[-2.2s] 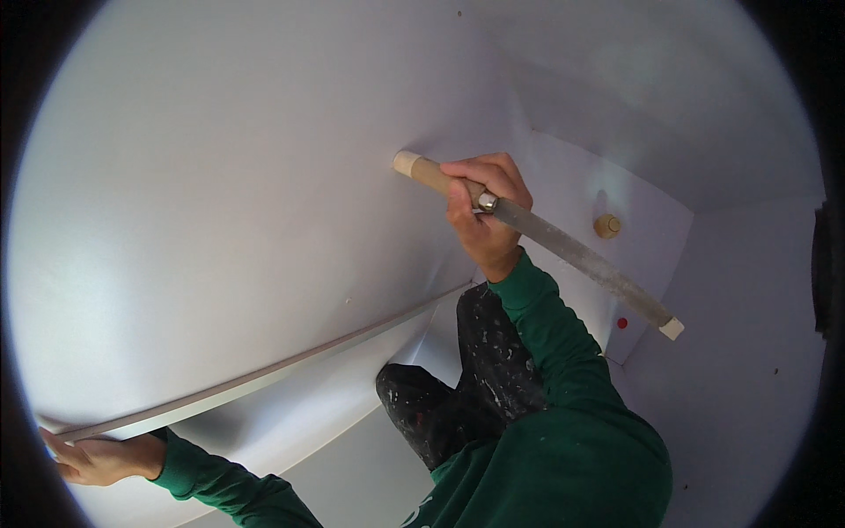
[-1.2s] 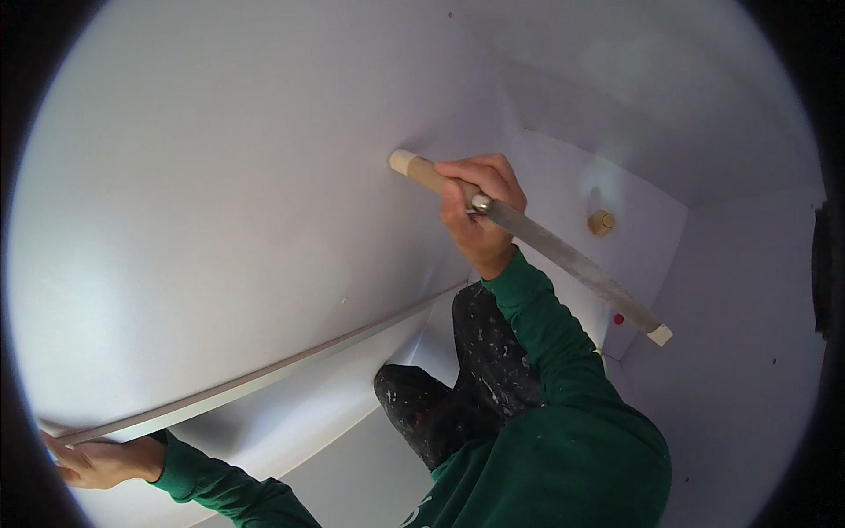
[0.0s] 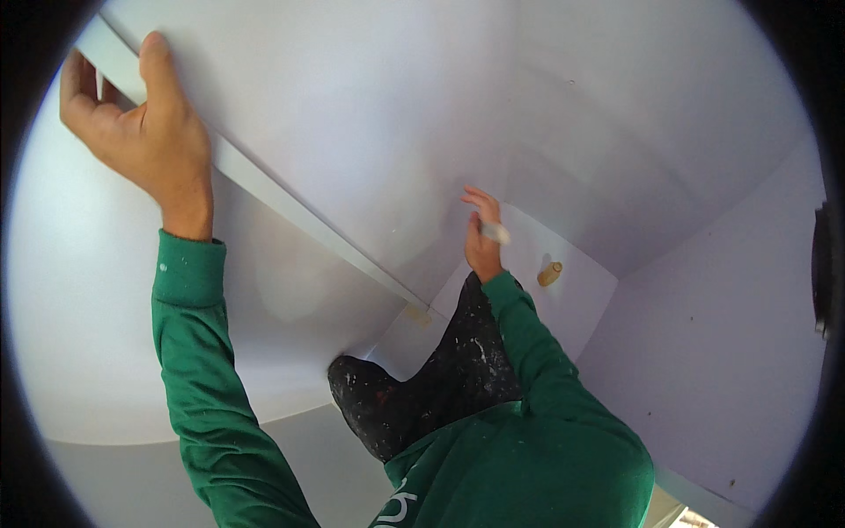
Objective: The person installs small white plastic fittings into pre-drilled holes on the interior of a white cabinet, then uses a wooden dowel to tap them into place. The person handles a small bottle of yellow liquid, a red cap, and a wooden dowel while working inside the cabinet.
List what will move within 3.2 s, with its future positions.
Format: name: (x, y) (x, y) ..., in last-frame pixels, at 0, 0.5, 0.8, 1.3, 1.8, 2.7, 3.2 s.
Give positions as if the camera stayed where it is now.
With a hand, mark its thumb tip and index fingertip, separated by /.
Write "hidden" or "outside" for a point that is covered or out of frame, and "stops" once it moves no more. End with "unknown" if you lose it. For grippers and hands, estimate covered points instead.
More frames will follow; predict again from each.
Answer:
metal file with taped wooden handle: (491, 230) (496, 298) (493, 297) (477, 302) (477, 300) (479, 310) (476, 298)
right hand: (476, 213)/(468, 203) (484, 266)/(460, 250) (473, 258)/(454, 246) (459, 260)/(438, 249) (459, 258)/(440, 245) (458, 265)/(439, 252) (457, 258)/(435, 244)

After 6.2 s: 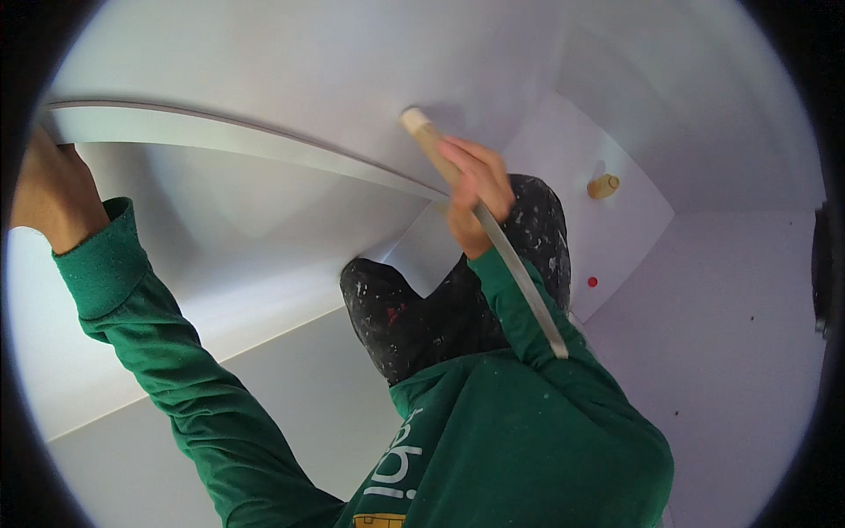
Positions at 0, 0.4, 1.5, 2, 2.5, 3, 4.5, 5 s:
metal file with taped wooden handle: (491, 227) (543, 249) (537, 233) (512, 210) (511, 197) (512, 203) (505, 209) (507, 210)
right hand: (466, 169)/(449, 147) (510, 197)/(484, 190) (529, 179)/(502, 146) (452, 166)/(466, 138) (446, 164)/(445, 137) (444, 171)/(445, 141) (437, 176)/(434, 141) (434, 174)/(427, 146)

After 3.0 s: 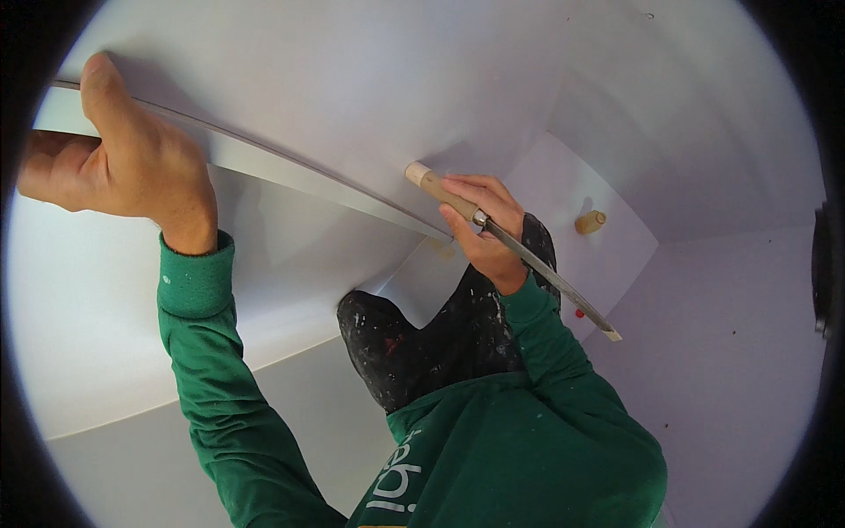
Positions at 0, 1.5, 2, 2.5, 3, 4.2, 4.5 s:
metal file with taped wooden handle: (507, 239) (501, 244) (503, 245) (535, 260) (482, 277) (488, 258) (488, 257)
left hand: (100, 69)/(97, 52) (96, 82)/(109, 125) (90, 64)/(84, 113) (386, 253)/(360, 225) (458, 191)/(475, 205) (439, 171)/(463, 163) (438, 172)/(460, 164)
right hand: (447, 209)/(449, 182) (440, 213)/(440, 181) (437, 212)/(433, 186) (489, 232)/(481, 205) (519, 306)/(536, 269) (512, 319)/(513, 264) (512, 317)/(512, 265)

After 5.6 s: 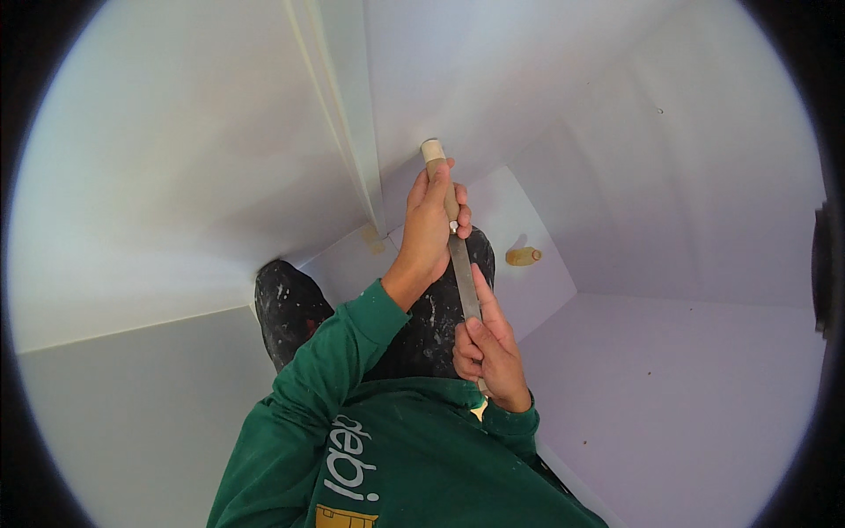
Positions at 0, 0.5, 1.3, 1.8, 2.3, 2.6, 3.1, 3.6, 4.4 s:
metal file with taped wooden handle: (459, 256) (494, 225) (366, 339) (397, 366) (377, 363) stops
small white plastic fitting: hidden hidden hidden hidden hidden hidden hidden (426, 293) (393, 295)
left hand: (440, 162)/(454, 162) (488, 137)/(504, 151) (405, 325)/(394, 337) (419, 364)/(412, 349) (383, 356)/(382, 343) (357, 350)/(357, 338) (350, 330)/(355, 321) (403, 293)/(419, 287) (383, 298)/(391, 289)
right hand: (471, 320)/(474, 271) (478, 297)/(494, 259) (379, 201)/(386, 168) (526, 272)/(523, 273) (465, 316)/(467, 314) (465, 292)/(465, 293) (462, 295)/(464, 297) (433, 308)/(436, 301) (466, 268)/(460, 264)

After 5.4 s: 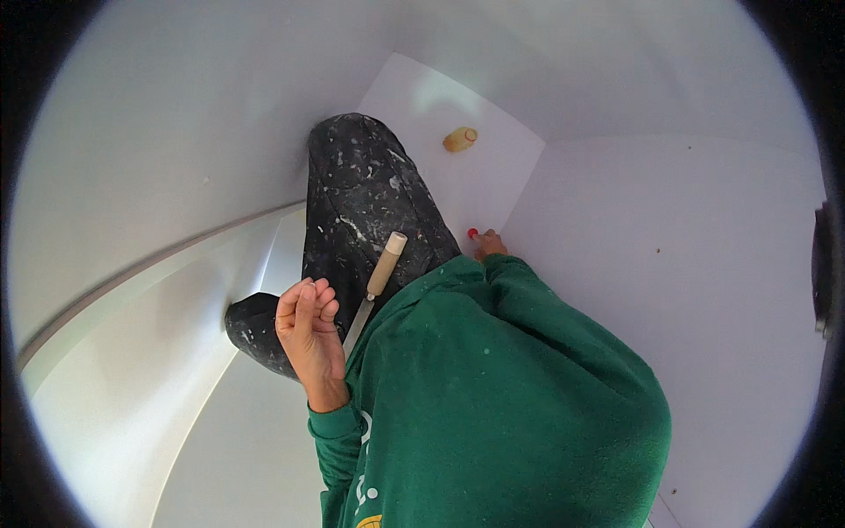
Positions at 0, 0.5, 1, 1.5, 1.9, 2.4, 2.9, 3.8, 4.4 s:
small white plastic fitting: (308, 281) (304, 291) (294, 300) (294, 303) (303, 310) (276, 347) (259, 393) (264, 375) (279, 360)
left hand: (302, 292)/(303, 279) (299, 299)/(294, 282) (293, 309)/(286, 292) (293, 310)/(284, 295) (308, 314)/(298, 302) (281, 353)/(266, 345) (269, 397)/(246, 395) (273, 377)/(254, 372) (282, 368)/(272, 351)
right hand: (476, 255)/(472, 237) (474, 249)/(473, 234) (471, 229)/(474, 222) (471, 222)/(475, 208) (477, 206)/(472, 198) (386, 272)/(312, 282) (323, 362)/(248, 422) (326, 203)/(285, 181) (345, 340)/(272, 374)

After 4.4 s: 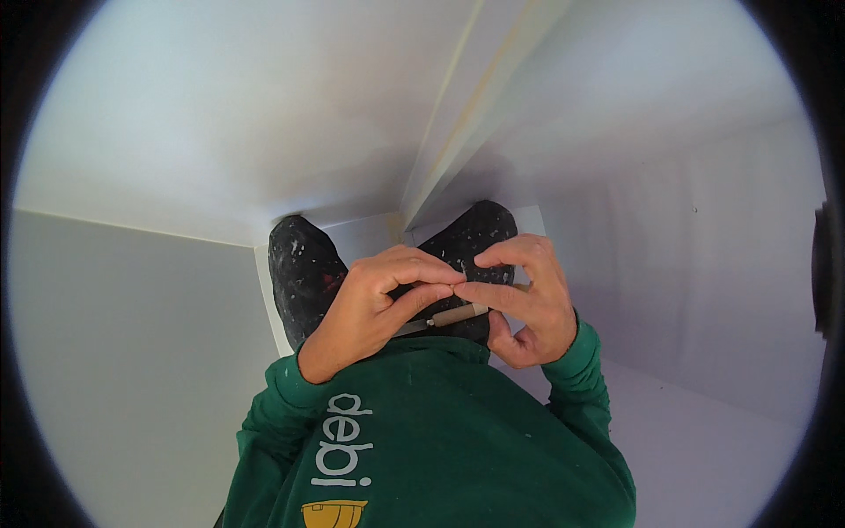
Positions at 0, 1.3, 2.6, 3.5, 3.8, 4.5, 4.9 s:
small white plastic fitting: (453, 286) (449, 251) (566, 221) (623, 155) (625, 148) hidden hidden
left hand: (445, 293)/(457, 277) (446, 257)/(448, 248) (556, 221)/(564, 216) (502, 48)/(528, 5) (511, 26)/outside (610, 74)/(563, 14) (559, 55)/outside
right hand: (503, 315)/(467, 287) (498, 258)/(505, 243) (560, 231)/(584, 252) (621, 159)/(621, 168) (623, 152)/(623, 161) (600, 158)/(616, 155) (602, 162)/(614, 162)

